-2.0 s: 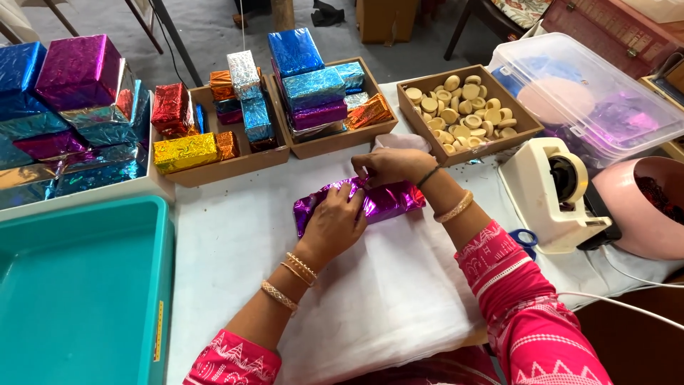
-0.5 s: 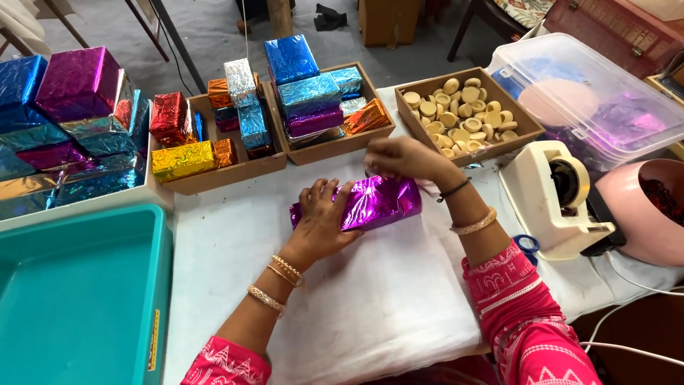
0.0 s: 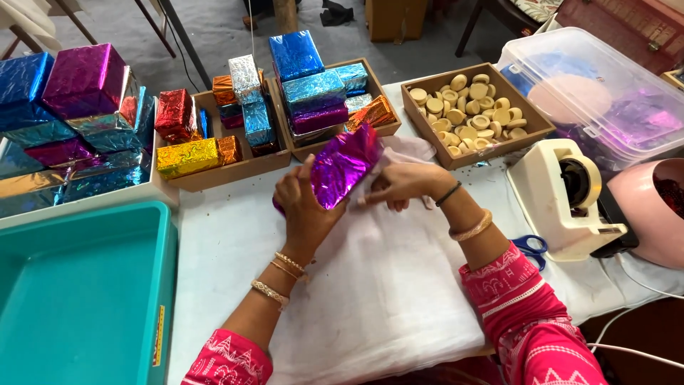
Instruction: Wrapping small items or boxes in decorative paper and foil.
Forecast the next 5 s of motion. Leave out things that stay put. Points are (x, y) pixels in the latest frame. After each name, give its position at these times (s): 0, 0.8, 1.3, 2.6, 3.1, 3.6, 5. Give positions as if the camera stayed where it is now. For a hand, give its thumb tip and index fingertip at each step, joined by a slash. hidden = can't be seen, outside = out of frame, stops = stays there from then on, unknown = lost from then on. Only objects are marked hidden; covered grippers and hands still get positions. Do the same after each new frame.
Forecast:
box wrapped in magenta foil: (335, 171) (334, 175) (337, 179) (341, 186) (337, 182) (340, 182) (343, 184)
left hand: (348, 199)/(313, 157) (351, 183)/(299, 143) (338, 173)/(321, 149) (340, 156)/(336, 149) (318, 141)/(317, 140) (320, 162)/(308, 164) (327, 168)/(326, 163)
right hand: (363, 209)/(382, 210) (350, 189)/(346, 130) (355, 184)/(346, 145) (345, 165)/(346, 136) (345, 164)/(340, 147) (342, 171)/(336, 155) (346, 165)/(335, 140)

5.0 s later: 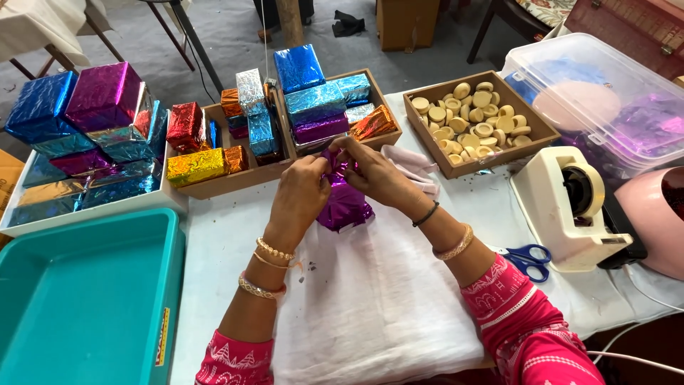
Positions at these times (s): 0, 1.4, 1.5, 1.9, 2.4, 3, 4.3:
box wrapped in magenta foil: (342, 192) (341, 181) (340, 180) (337, 183) (334, 182) (337, 178) (339, 191)
left hand: (327, 176)/(325, 172) (354, 196)/(334, 174) (357, 200)/(335, 177) (357, 200)/(334, 181) (351, 196)/(331, 180) (354, 198)/(334, 174) (325, 169)/(323, 155)
right hand: (345, 173)/(333, 149) (343, 165)/(338, 152) (345, 159)/(341, 146) (333, 161)/(325, 151) (326, 159)/(326, 134) (347, 133)/(351, 132) (337, 169)/(343, 157)

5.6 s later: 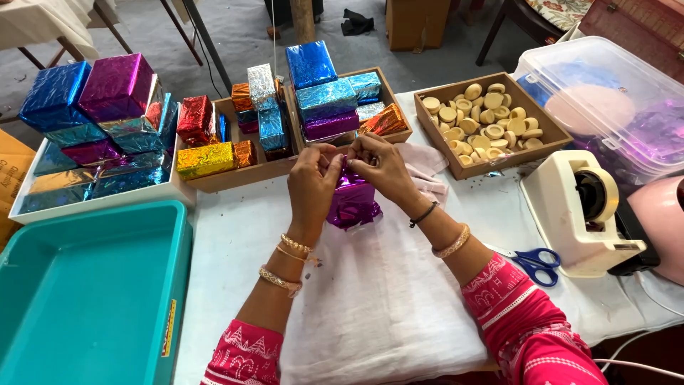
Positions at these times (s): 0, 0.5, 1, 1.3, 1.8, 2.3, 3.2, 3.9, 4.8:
left hand: (336, 156)/(334, 151) (339, 167)/(336, 164) (337, 168)/(337, 164) (338, 174)/(338, 168) (337, 183)/(339, 181) (335, 181)/(338, 170) (340, 203)/(346, 177) stops
right hand: (351, 162)/(355, 160) (351, 166)/(350, 160) (346, 168)/(348, 163) (349, 172)/(349, 166) (358, 194)/(348, 180) (358, 188)/(352, 181) (356, 186)/(353, 177) (376, 183)/(380, 163) (613, 224)/(617, 228)

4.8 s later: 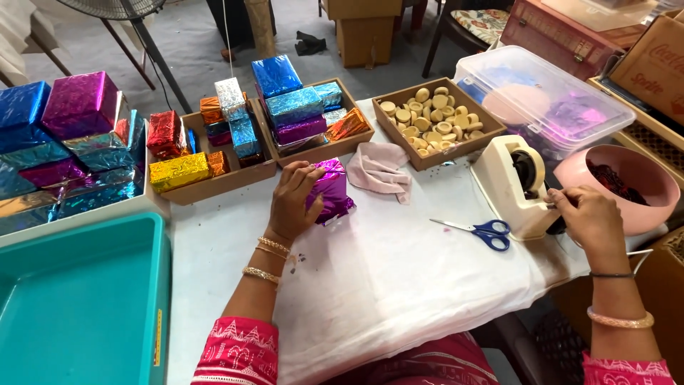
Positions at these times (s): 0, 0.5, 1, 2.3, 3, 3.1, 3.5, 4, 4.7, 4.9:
piece of clear tape: hidden hidden (555, 184) (551, 222) (387, 178) (350, 174) (322, 168) (321, 168) hidden hidden
right hand: (551, 191)/(555, 195) (554, 192)/(556, 193) (559, 186)/(564, 190) (561, 217)/(564, 219) (389, 179)/(391, 177) (354, 167)/(356, 157) (322, 163)/(331, 161) (321, 170)/(323, 145) (330, 174)/(326, 156) (331, 174)/(327, 157)

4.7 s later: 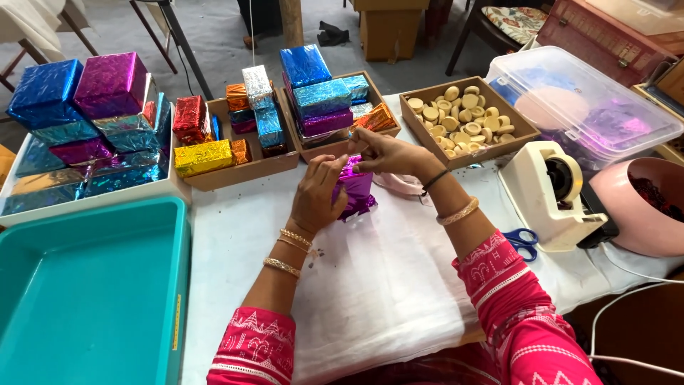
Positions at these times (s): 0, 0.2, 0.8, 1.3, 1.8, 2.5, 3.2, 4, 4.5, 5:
box wrapped in magenta foil: (352, 187) (352, 187) (346, 183) (330, 145) (340, 135) (334, 168) stops
left hand: (342, 186)/(345, 160) (345, 185)/(346, 162) (352, 180)/(338, 142) (297, 151)/(276, 142) (315, 162)/(302, 151) (341, 175)/(328, 149) (336, 164)/(321, 145) (329, 154)/(324, 149) (307, 141)/(303, 140) (328, 156)/(307, 136)
right hand: (354, 169)/(351, 150) (355, 168)/(352, 151) (356, 162)/(355, 150) (391, 132)/(357, 138) (360, 150)/(359, 130) (351, 176)/(340, 144) (353, 146)/(353, 124) (334, 188)/(335, 180) (330, 166)/(325, 154) (330, 162)/(326, 145)

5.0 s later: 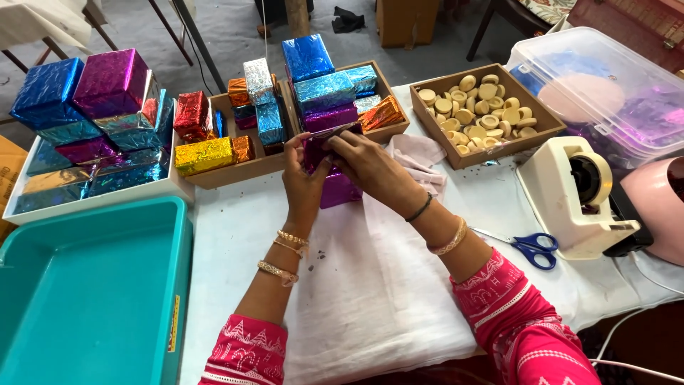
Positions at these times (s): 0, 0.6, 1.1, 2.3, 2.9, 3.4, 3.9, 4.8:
left hand: (332, 156)/(310, 135) (327, 156)/(316, 137) (339, 159)/(329, 142) (320, 134)/(319, 129) (313, 150)/(289, 158) (315, 153)/(297, 159) (323, 163)/(314, 156) (345, 175)/(333, 151)
right hand: (332, 164)/(328, 145) (338, 158)/(351, 127) (339, 144)/(351, 130) (342, 153)/(339, 142) (342, 161)/(331, 147) (337, 162)/(319, 144) (336, 156)/(322, 136) (339, 156)/(321, 121)

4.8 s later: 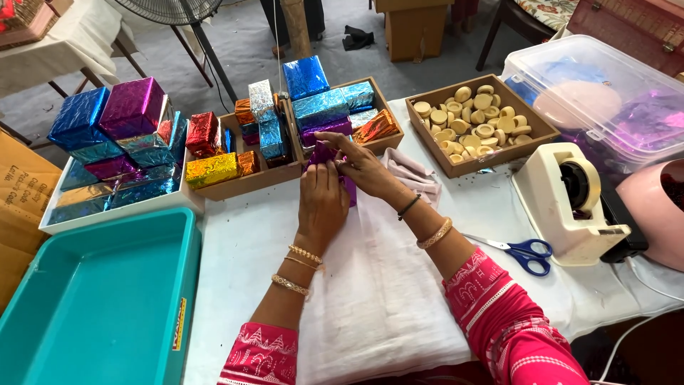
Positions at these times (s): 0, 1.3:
right hand: (336, 165)/(318, 133) (322, 146)/(326, 128)

